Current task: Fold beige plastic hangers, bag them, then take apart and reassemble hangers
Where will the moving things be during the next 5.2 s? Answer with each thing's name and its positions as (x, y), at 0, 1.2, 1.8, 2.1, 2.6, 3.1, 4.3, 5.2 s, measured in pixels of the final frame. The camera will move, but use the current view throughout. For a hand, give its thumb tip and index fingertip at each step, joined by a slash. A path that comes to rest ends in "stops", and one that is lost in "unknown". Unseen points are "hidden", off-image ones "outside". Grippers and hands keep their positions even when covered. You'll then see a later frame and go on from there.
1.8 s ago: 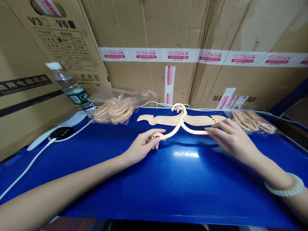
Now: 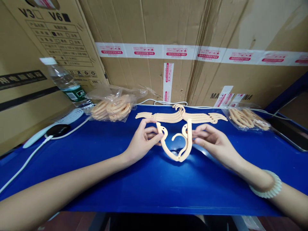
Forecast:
beige folding plastic hanger: (177, 150) (175, 145) (175, 146) (172, 143) stops
left hand: (165, 134)/(156, 123) (168, 147)/(175, 134) (168, 153)/(171, 141) (168, 152)/(169, 142) (166, 151)/(168, 140) (161, 145)/(163, 139) stops
right hand: (194, 139)/(196, 133) (188, 156)/(176, 141) (190, 152)/(179, 142) (191, 154)/(177, 145) (191, 157)/(177, 144) (199, 146)/(191, 146) (203, 134)/(223, 140) (207, 131)/(204, 122)

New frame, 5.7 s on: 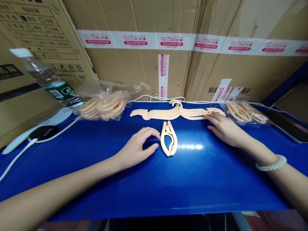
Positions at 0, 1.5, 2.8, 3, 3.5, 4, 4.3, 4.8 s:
beige folding plastic hanger: (180, 114) (191, 103) (176, 114) (176, 114) (176, 114) (178, 121) (179, 150) (174, 149)
left hand: (155, 144)/(160, 140) (151, 128)/(143, 113) (153, 131)/(156, 124) (154, 131)/(156, 124) (153, 131)/(156, 125) (153, 129)/(154, 121) (157, 133)/(153, 117) (162, 140)/(155, 134)
right hand: (208, 125)/(203, 117) (212, 120)/(209, 114) (217, 125)/(205, 121) (220, 124)/(206, 119) (211, 124)/(206, 120) (210, 123)/(206, 115) (206, 127)/(210, 119) (192, 154)/(180, 143)

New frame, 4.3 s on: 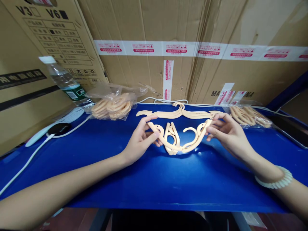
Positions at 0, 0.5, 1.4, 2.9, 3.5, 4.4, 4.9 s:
beige folding plastic hanger: (181, 148) (176, 147) (181, 144) (187, 137) (186, 136) stops
left hand: (161, 132)/(157, 118) (166, 139)/(158, 134) (169, 155)/(178, 135) (169, 161)/(178, 154) (169, 161)/(177, 150) (169, 160)/(175, 149) (158, 139)/(163, 135)
right hand: (207, 128)/(211, 121) (193, 153)/(182, 143) (195, 154)/(183, 141) (195, 150)/(183, 139) (194, 149)/(182, 139) (193, 151)/(181, 141) (201, 138)/(194, 134)

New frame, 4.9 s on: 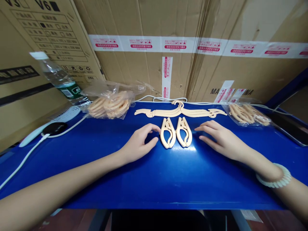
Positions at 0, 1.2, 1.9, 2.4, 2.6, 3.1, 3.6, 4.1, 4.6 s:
right hand: (200, 137)/(194, 132) (203, 137)/(195, 134) (202, 137)/(196, 134) (203, 137)/(196, 134) (203, 137)/(196, 134) (202, 136)/(196, 133) (208, 125)/(205, 113) (208, 124)/(204, 116) (209, 122)/(206, 123)

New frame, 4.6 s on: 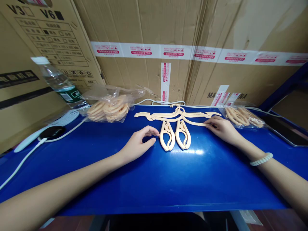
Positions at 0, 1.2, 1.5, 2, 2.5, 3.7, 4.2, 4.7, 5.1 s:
beige folding plastic hanger: (182, 117) (195, 103) (188, 109) (177, 118) (177, 118) (178, 134) (175, 149) (175, 144) (177, 139)
left hand: (156, 139)/(159, 135) (153, 129)/(147, 115) (154, 131)/(143, 110) (157, 135)/(161, 126) (157, 134)/(160, 125) (157, 130)/(154, 117) (166, 139)/(155, 126) (165, 141)/(162, 137) (168, 148)/(171, 131)
right hand: (206, 125)/(204, 125) (213, 120)/(213, 118) (211, 124)/(209, 123) (206, 131)/(200, 129) (216, 126)/(205, 123) (208, 125)/(205, 119) (191, 147)/(186, 144) (189, 157)/(177, 142) (190, 156)/(179, 142)

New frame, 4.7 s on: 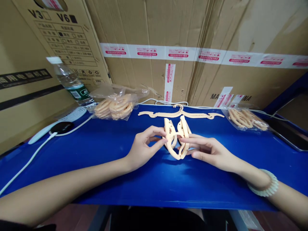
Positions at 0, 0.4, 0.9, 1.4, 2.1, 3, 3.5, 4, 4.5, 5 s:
beige folding plastic hanger: (171, 133) (171, 133) (171, 133) (171, 133) (167, 132) (165, 132) (163, 132) stops
beige folding plastic hanger: (177, 142) (179, 138) (183, 137) (203, 136) (195, 134) (193, 133) stops
left hand: (168, 140)/(165, 136) (170, 146)/(174, 130) (170, 157)/(178, 129) (167, 152)/(177, 131) (172, 168)/(181, 148) (172, 170)/(180, 147) (172, 166)/(176, 146) (171, 163)/(171, 144) (170, 156)/(171, 141) (154, 138)/(163, 134)
right hand: (190, 155)/(179, 141) (192, 155)/(181, 140) (196, 151)/(185, 140) (204, 147)/(198, 135) (197, 149)/(192, 131) (194, 147)/(191, 132) (193, 146)/(191, 131) (193, 145)/(191, 132) (192, 145)/(191, 131) (198, 144)/(192, 135)

